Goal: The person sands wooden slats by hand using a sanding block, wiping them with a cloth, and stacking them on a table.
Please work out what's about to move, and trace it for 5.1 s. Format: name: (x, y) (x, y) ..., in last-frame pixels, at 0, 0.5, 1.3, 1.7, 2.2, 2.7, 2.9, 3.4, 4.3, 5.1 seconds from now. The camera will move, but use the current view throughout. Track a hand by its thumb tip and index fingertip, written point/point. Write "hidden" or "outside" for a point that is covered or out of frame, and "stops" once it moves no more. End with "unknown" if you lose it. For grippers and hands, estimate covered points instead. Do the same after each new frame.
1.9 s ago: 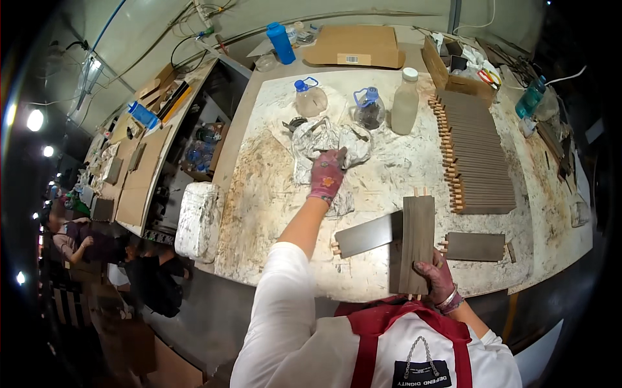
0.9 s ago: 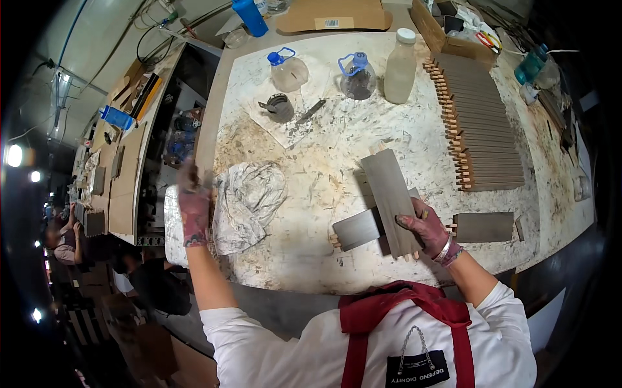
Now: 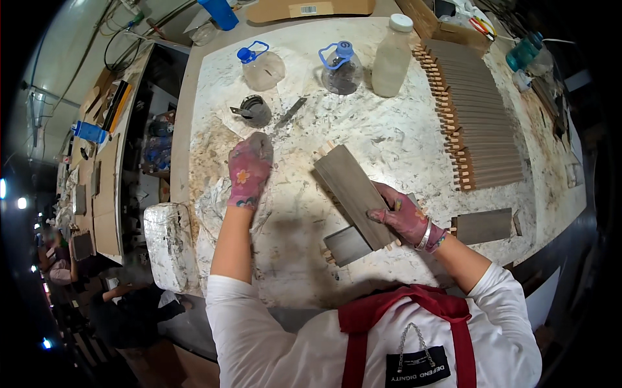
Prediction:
left hand: (264, 145)/(263, 138) (240, 106)/(240, 103) (238, 102)/(240, 99) (281, 144)/(283, 140) (299, 150)/(299, 148) (300, 151)/(300, 148) (301, 150)/(302, 147) (315, 140)/(315, 137) stops

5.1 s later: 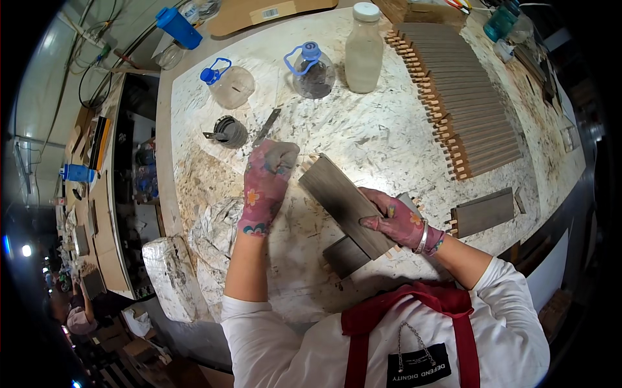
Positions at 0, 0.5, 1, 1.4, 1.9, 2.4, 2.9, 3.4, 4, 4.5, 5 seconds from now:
stained white cloth: (218, 228) (218, 228) (218, 228) (218, 228) (218, 228) (218, 228) (218, 228) (218, 228) (218, 228) (216, 235) (239, 304)
gray wooden slat with dowels: (347, 206) (347, 206) (347, 207) (347, 207) (349, 205) (354, 204) (383, 169) (396, 185) (259, 297) (264, 320) (301, 308)
left hand: (293, 155)/(295, 150) (290, 157)/(291, 154) (302, 164)/(304, 159) (290, 162)/(291, 157) (282, 169)/(282, 164) (267, 160)/(267, 155) (243, 151)/(239, 148) (290, 182)/(297, 167) (256, 311)/(265, 282) (267, 328)/(257, 317) (304, 314)/(284, 305)
right hand: (362, 223)/(356, 191) (362, 224)/(358, 190) (361, 222)/(356, 191) (362, 223)/(357, 192) (364, 219)/(357, 190) (370, 209)/(360, 188) (404, 181)/(386, 164) (412, 200)/(391, 182) (258, 244)/(235, 213) (236, 228)/(233, 211) (250, 288)/(236, 267)

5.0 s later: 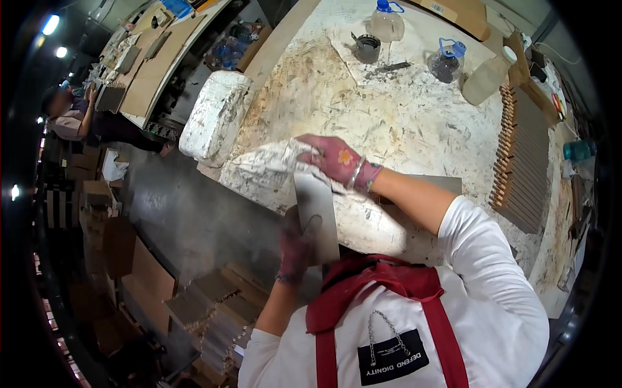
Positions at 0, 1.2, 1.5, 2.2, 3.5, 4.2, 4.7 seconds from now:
stained white cloth: (282, 163) (322, 143) (310, 137) (329, 133) (383, 147) stops
gray wooden slat with dowels: (317, 215) (304, 197) (308, 200) (299, 193) (491, 249) stops
gray sanding block: hidden hidden hidden hidden (515, 270) (525, 266) (510, 294)
left hand: (316, 221)/(302, 203) (304, 221)/(294, 196) (306, 225)/(296, 198) (297, 213)/(288, 185) (491, 244)/(496, 232) (487, 270)/(510, 242) (487, 265)/(508, 240)
right hand: (299, 159)/(297, 137) (331, 137)/(338, 122) (320, 135)/(326, 121) (329, 130)/(342, 112) (509, 272)/(521, 266) (518, 268)/(518, 258) (502, 295)/(507, 285)

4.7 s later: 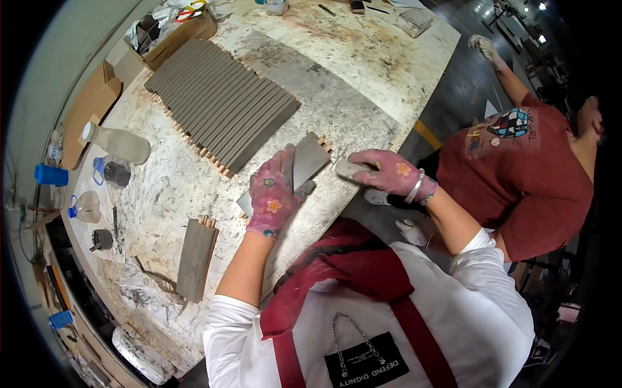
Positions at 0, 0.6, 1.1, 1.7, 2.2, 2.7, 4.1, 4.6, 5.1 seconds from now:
gray sanding block: (352, 171) (346, 144) (348, 141) (335, 150) (259, 169) (245, 204) (354, 164) (345, 136) (346, 121)
left hand: (310, 185)/(289, 148) (312, 187)/(287, 148) (310, 182)/(288, 146) (311, 182)/(290, 146) (310, 177)/(305, 158) (311, 172)/(305, 158) (284, 187)/(295, 155) (290, 186)/(288, 157) (294, 187)/(291, 159)
right hand: (357, 174)/(352, 154) (350, 147)/(346, 138) (353, 135)/(349, 126) (337, 159)/(340, 145) (278, 170)/(255, 153) (256, 195)/(240, 202) (360, 173)/(353, 157) (348, 141)/(338, 136) (348, 125)/(341, 115)

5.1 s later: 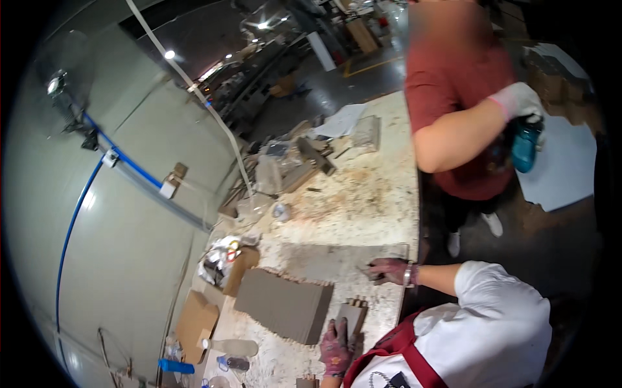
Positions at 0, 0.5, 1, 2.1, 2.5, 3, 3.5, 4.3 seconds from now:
gray sanding block: (368, 272) (369, 269) (373, 187) (376, 260) (363, 292) (378, 300) (351, 353) (387, 281)
left hand: (355, 337)/(342, 324) (360, 340)/(339, 325) (357, 341)/(339, 323) (349, 335)/(327, 321) (355, 338)/(330, 325) (342, 335)/(335, 324) (342, 336)/(337, 326) (345, 345)/(328, 324)
right hand: (370, 274)/(363, 270) (374, 267)/(367, 266) (379, 187)/(374, 187) (379, 263)/(375, 263) (362, 295)/(360, 285) (378, 310)/(371, 299) (358, 348)/(346, 348) (387, 293)/(384, 273)

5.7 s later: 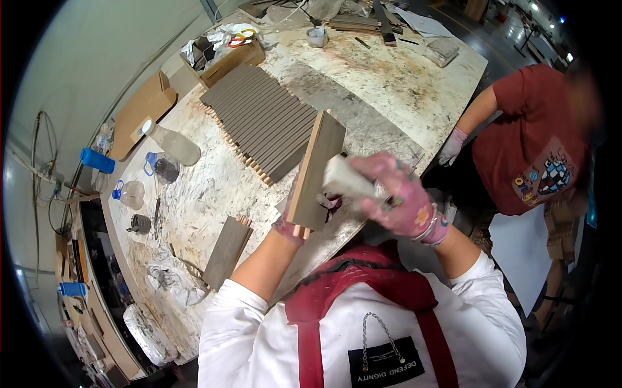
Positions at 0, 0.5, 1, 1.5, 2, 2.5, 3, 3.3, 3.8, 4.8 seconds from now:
gray wooden slat with dowels: (316, 172) (327, 188) (329, 182) (332, 176) (319, 165) (320, 167) (317, 168) (332, 163) (308, 144) (309, 171)
gray sanding block: (347, 180) (363, 103) (393, 128) (374, 155) (398, 132) (345, 215) (393, 98) (399, 130) (386, 143) (362, 189)
left hand: (314, 160)/(333, 161) (314, 179)/(345, 182) (335, 203)/(345, 172) (348, 210)/(334, 151) (313, 166)/(329, 160) (316, 161)/(316, 146) (312, 180)/(305, 157) (327, 170)/(313, 146) (300, 150)/(310, 142) (290, 140)/(332, 138)
right hand: (359, 202)/(354, 164) (371, 124)/(368, 92) (406, 139)/(393, 118) (384, 182)/(378, 137) (399, 147)/(403, 118) (364, 226)/(347, 202) (397, 116)/(402, 89) (398, 144)/(405, 113) (392, 164)/(392, 130) (385, 204)/(366, 177)

